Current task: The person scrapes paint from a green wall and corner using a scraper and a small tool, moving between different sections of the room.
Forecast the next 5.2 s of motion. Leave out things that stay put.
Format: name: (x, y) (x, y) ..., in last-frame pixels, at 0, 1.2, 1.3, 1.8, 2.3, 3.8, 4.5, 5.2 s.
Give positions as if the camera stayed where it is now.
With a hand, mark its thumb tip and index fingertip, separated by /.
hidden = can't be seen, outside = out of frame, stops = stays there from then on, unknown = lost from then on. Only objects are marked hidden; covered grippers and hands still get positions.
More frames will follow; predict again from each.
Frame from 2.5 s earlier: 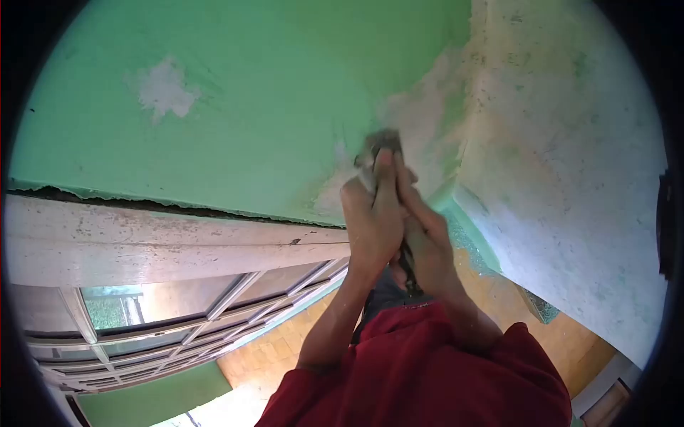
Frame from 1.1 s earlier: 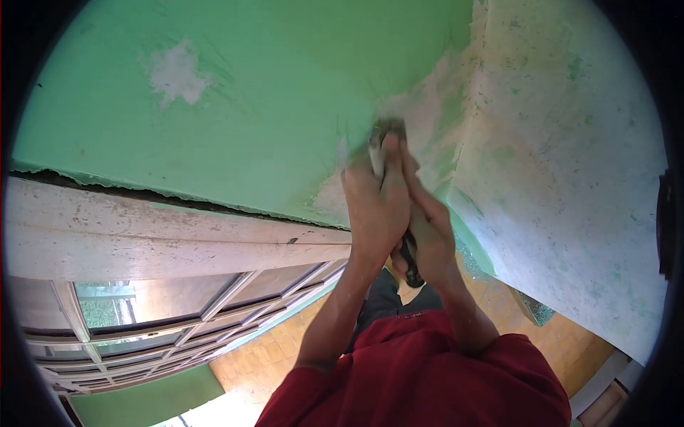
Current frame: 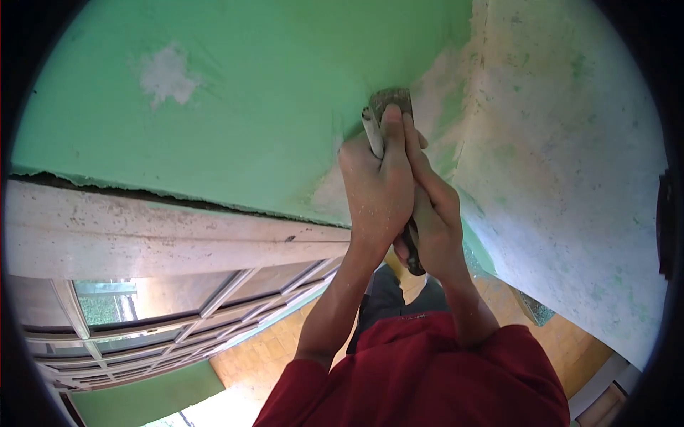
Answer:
metal scraper with dark handle: (404, 181) (400, 193) (397, 207) (401, 216) (498, 360) (379, 213) (378, 223) (385, 208)
cigarette: (372, 131) (363, 143) (358, 160) (364, 183) (338, 370) (352, 185) (352, 194) (360, 172)
left hand: (390, 126)/(407, 147) (381, 139)/(399, 162) (386, 119)/(402, 141) (381, 165)/(397, 185) (345, 377)/(343, 379) (364, 176)/(390, 162) (365, 175)/(391, 168) (378, 159)/(402, 156)
right hand: (411, 185)/(400, 130) (405, 196)/(396, 140) (400, 205)/(386, 154) (400, 219)/(399, 169) (503, 342)/(498, 349) (379, 216)/(373, 181) (383, 222)/(376, 184) (388, 218)/(379, 185)

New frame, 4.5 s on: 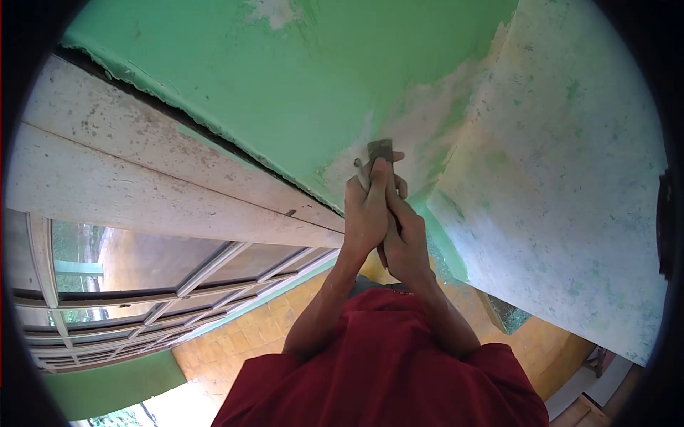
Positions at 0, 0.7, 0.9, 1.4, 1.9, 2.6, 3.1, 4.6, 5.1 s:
metal scraper with dark handle: (384, 203) (393, 189) (401, 178) (398, 194) (387, 198) (391, 191) (392, 198) (393, 195) (399, 192)
cigarette: (362, 173) (375, 153) (378, 143) (367, 160) (359, 161) (361, 151) (362, 161) (353, 156) (358, 154)
left hand: (379, 156)/(401, 154) (396, 142)/(413, 144) (401, 135)/(418, 135) (382, 143)/(407, 151) (380, 137)/(401, 154) (383, 136)/(402, 151) (386, 139)/(402, 153) (371, 133)/(394, 150) (378, 121)/(402, 142)
right hand: (389, 203)/(385, 167) (394, 199)/(388, 169) (400, 193)/(394, 161) (396, 207)/(394, 164) (385, 202)/(390, 161) (386, 202)/(383, 161) (388, 203)/(388, 162) (385, 197)/(381, 147) (389, 196)/(390, 144)

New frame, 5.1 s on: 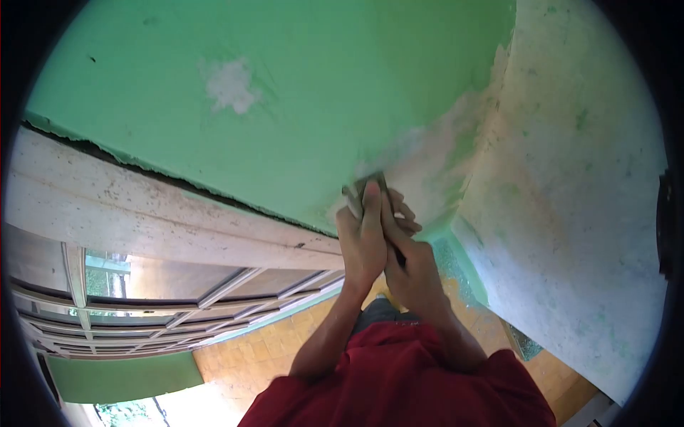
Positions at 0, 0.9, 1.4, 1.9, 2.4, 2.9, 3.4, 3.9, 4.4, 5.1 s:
metal scraper with dark handle: (391, 237) (404, 221) (413, 228) (435, 267) (425, 236) (399, 232) (407, 217) (416, 235) (454, 210) (460, 205)
cigarette: (352, 201) (362, 176) (366, 186) (387, 289) (403, 263) (386, 266) (369, 268) (368, 257) (366, 256) (374, 256)
left hand: (371, 168)/(397, 186) (387, 162)/(412, 177) (390, 166)/(417, 184) (389, 288)/(383, 292) (408, 264)/(402, 269) (394, 285)/(393, 285) (376, 265)/(377, 263) (380, 245)/(385, 240) (383, 241)/(385, 239) (394, 232)/(399, 228)
right hand: (384, 238)/(384, 189) (399, 235)/(395, 193) (408, 241)/(406, 190) (435, 278)/(428, 252) (415, 258)/(418, 203) (396, 224)/(417, 168) (388, 225)/(415, 170) (397, 246)/(417, 190) (436, 212)/(460, 168) (445, 212)/(470, 165)

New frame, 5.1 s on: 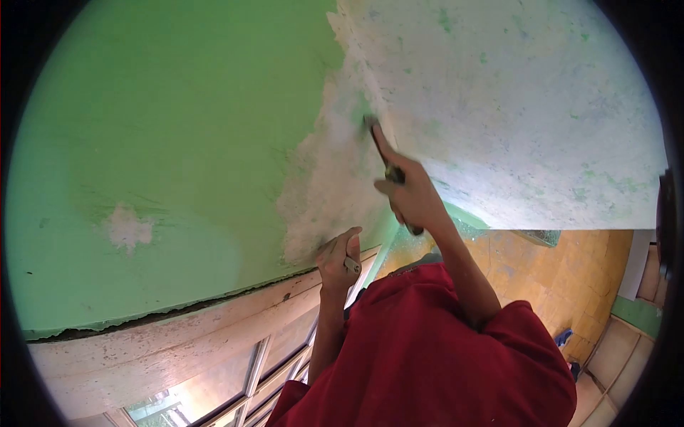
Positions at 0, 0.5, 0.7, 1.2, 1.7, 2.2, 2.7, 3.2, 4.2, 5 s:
metal scraper with dark handle: (392, 173) (392, 177) (390, 172) (385, 182) (391, 168) (411, 234) (441, 195) (387, 86) (376, 82) (389, 79)
cigarette: (351, 265) (351, 265) (346, 265) (352, 258) (355, 255) (386, 267) (383, 206) (351, 79) (331, 64) (340, 65)
left hand: (353, 234)/(356, 228) (353, 236)/(358, 231) (353, 237)/(355, 235) (359, 235)/(362, 232) (366, 243)/(363, 238) (395, 265)/(389, 260) (394, 191)/(405, 186) (369, 46)/(367, 42) (357, 43)/(365, 52) (354, 45)/(377, 75)
right hand: (383, 188)/(378, 133) (383, 193)/(374, 136) (377, 190)/(371, 130) (372, 195)/(363, 128) (378, 187)/(367, 121) (417, 242)/(390, 215) (451, 221)/(437, 171) (404, 103)/(369, 68) (395, 89)/(356, 66) (409, 90)/(362, 63)

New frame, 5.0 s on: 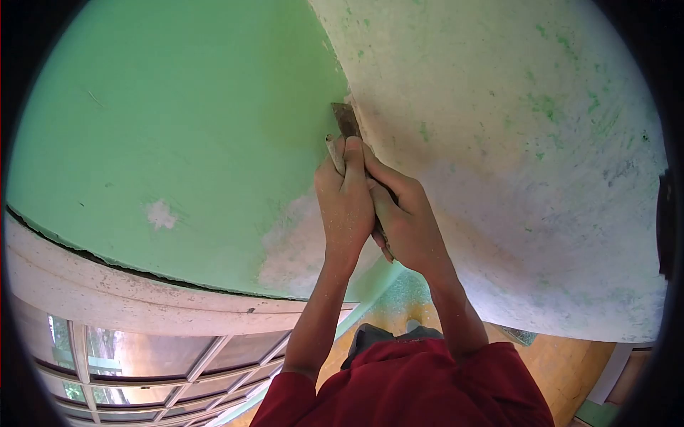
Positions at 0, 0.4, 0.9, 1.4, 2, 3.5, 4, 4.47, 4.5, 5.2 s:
metal scraper with dark handle: (366, 174) (362, 180) (363, 174) (364, 179) (355, 184) (340, 172) (347, 185) (357, 183) (356, 184) (335, 175)
cigarette: (335, 154) (333, 164) (334, 152) (326, 156) (323, 159) (307, 133) (287, 242) (268, 288) stops
left hand: (348, 141)/(361, 167) (349, 140)/(361, 162) (349, 141)/(362, 162) (343, 144)/(352, 140) (344, 141)/(363, 154) (324, 116)/(343, 126) (297, 232)/(311, 199) (279, 271)/(289, 246) (280, 271)/(290, 246) (275, 278)/(286, 257)
right hand: (373, 188)/(350, 157) (369, 193)/(350, 159) (366, 191)/(355, 143) (346, 192)/(342, 138) (335, 197)/(336, 141) (314, 177)/(313, 139) (316, 192)/(327, 124) (330, 182)/(339, 119) (329, 182)/(339, 118) (296, 157)/(329, 101)

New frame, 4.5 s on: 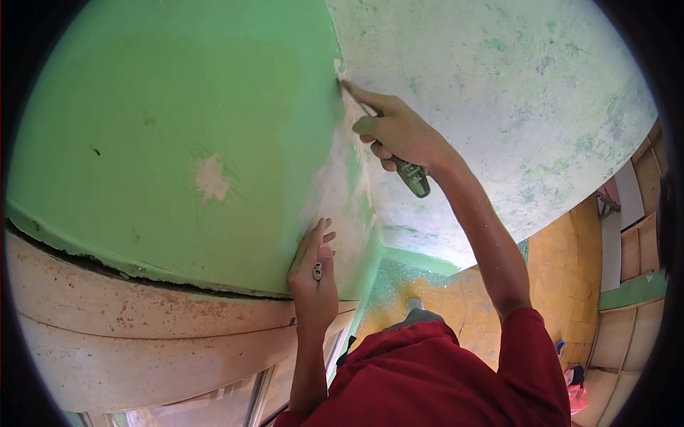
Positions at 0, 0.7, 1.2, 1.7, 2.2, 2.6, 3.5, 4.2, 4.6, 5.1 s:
metal scraper with dark handle: (381, 130) (359, 129) (370, 110) (374, 101) (382, 104) (369, 116) (412, 274) (414, 197) (369, 113) (363, 115)
cigarette: (317, 271) (314, 278) (318, 275) (318, 272) (318, 274) (312, 279) (369, 266) (376, 175) (353, 109) (355, 110)
left hand: (326, 244)/(323, 220) (323, 255)/(324, 231) (327, 253)/(327, 230) (327, 249)/(328, 227) (328, 249)/(328, 226) (323, 254)/(325, 232) (379, 260)/(370, 245) (383, 156)/(394, 158) (358, 93)/(374, 104) (355, 97)/(363, 110)
right hand: (363, 131)/(347, 87) (329, 116)/(335, 75) (344, 101)/(343, 68) (352, 99)/(340, 64) (351, 101)/(340, 67) (344, 102)/(338, 74) (405, 260)/(402, 264) (415, 184)/(395, 169) (383, 150)/(373, 116) (376, 148)/(359, 119)

